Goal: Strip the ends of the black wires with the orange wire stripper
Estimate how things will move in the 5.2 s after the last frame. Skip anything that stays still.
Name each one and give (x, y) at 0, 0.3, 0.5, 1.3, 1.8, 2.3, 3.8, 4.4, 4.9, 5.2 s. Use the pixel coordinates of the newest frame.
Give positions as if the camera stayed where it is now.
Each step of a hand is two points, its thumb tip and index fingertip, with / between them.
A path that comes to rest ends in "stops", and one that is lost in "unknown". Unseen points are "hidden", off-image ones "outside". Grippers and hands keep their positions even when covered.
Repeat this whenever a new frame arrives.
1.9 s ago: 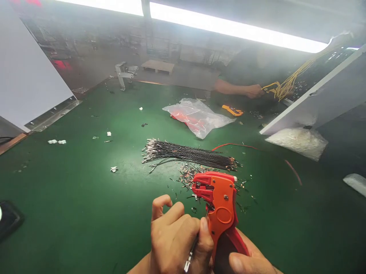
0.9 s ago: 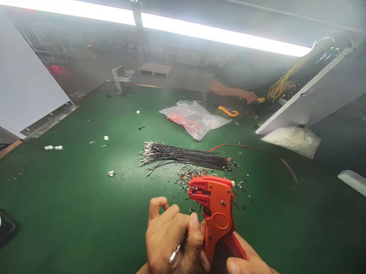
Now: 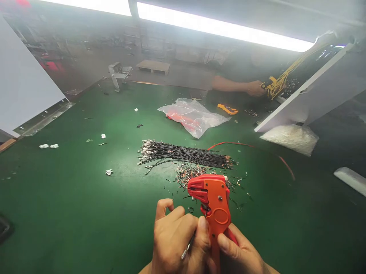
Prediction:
orange and red wire stripper: (218, 212) (217, 210) (216, 209) (228, 189) (235, 189) (237, 190) (227, 217) (224, 223) stops
black wire with metal terminal: (193, 239) (195, 242) (195, 236) (207, 243) (202, 220) (205, 213) (169, 181) (177, 187) stops
left hand: (192, 218)/(198, 244) (195, 221)/(200, 244) (194, 218)/(200, 240) (207, 227)/(212, 243) (218, 220)/(208, 235) (218, 215)/(209, 225) (174, 179)/(178, 182) (181, 185)/(187, 191) (188, 190)/(188, 194) (189, 191)/(190, 199)
right hand: (219, 237)/(210, 253) (225, 237)/(209, 250) (225, 235)/(212, 249) (225, 227)/(214, 215) (226, 225)/(215, 213) (227, 224)/(217, 221) (229, 263)/(203, 238) (225, 270)/(202, 246) (223, 264)/(205, 251) (223, 267)/(211, 245)

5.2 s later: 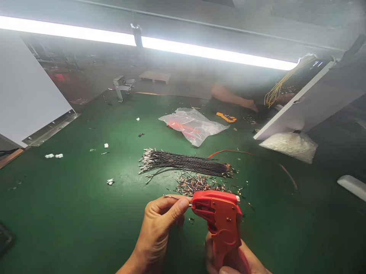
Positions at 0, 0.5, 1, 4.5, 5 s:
orange and red wire stripper: (224, 232) (224, 228) (218, 227) hidden (226, 227)
black wire with metal terminal: (178, 199) (179, 198) (172, 203) (167, 196) (171, 196)
left hand: (189, 200)/(191, 208) (188, 197)/(186, 208) (182, 197)/(170, 218) (176, 187)/(176, 207) (176, 198)/(178, 199)
right hand: outside/(212, 257) (222, 271)/(218, 264) outside/(211, 262) unknown

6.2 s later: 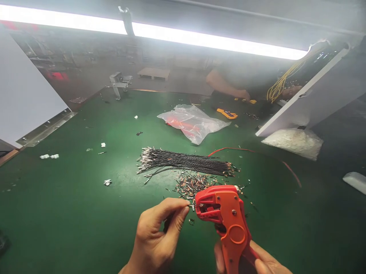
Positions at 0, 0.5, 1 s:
left hand: (185, 210)/(192, 212) (174, 210)/(188, 206) (177, 211)/(190, 209)

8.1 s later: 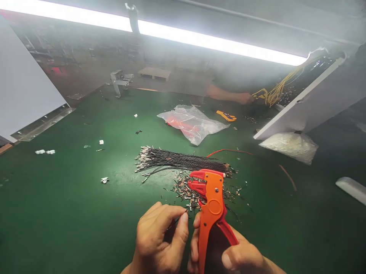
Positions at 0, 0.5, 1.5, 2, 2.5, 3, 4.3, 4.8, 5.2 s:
orange and red wire stripper: (213, 204) (212, 209) (235, 191) (225, 190) (239, 190) (232, 201) (232, 210) (216, 214) (215, 211)
black wire with metal terminal: (183, 214) (184, 217) (199, 218) (196, 218) (190, 205) (190, 207) (190, 210) (198, 224) hidden
left hand: (181, 216)/(186, 222) (179, 218)/(180, 236) (189, 220)/(198, 222) (186, 219)/(194, 227) (180, 209)/(189, 206) (190, 219)/(197, 216) (181, 211)/(189, 214) (190, 222)/(201, 233) (190, 230)/(200, 241)
right hand: (229, 273)/(198, 229) (228, 273)/(196, 237) (244, 227)/(220, 204) (234, 223)/(218, 206) (240, 226)/(222, 199) (235, 245)/(212, 213) outside/(211, 233) outside/(198, 243) (226, 265)/(196, 241)

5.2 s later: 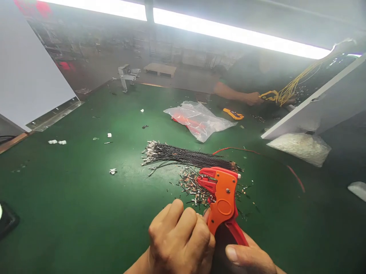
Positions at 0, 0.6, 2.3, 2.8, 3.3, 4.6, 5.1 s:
orange and red wire stripper: (223, 205) (219, 209) (244, 210) (240, 209) (252, 206) (235, 202) (231, 202)
black wire with metal terminal: hidden hidden (204, 219) (206, 216) (211, 209) (200, 203) (195, 204)
left hand: (199, 221)/(209, 232) (199, 220)/(206, 233) (211, 219)/(211, 219) (205, 218)/(208, 216) (204, 216)/(210, 216) (201, 205)/(199, 216) (196, 198)/(188, 210)
right hand: (236, 256)/(204, 232) (227, 252)/(208, 243) (251, 251)/(218, 221) (247, 249)/(217, 221) (261, 252)/(225, 216) (245, 249)/(208, 214) (244, 249)/(205, 211)

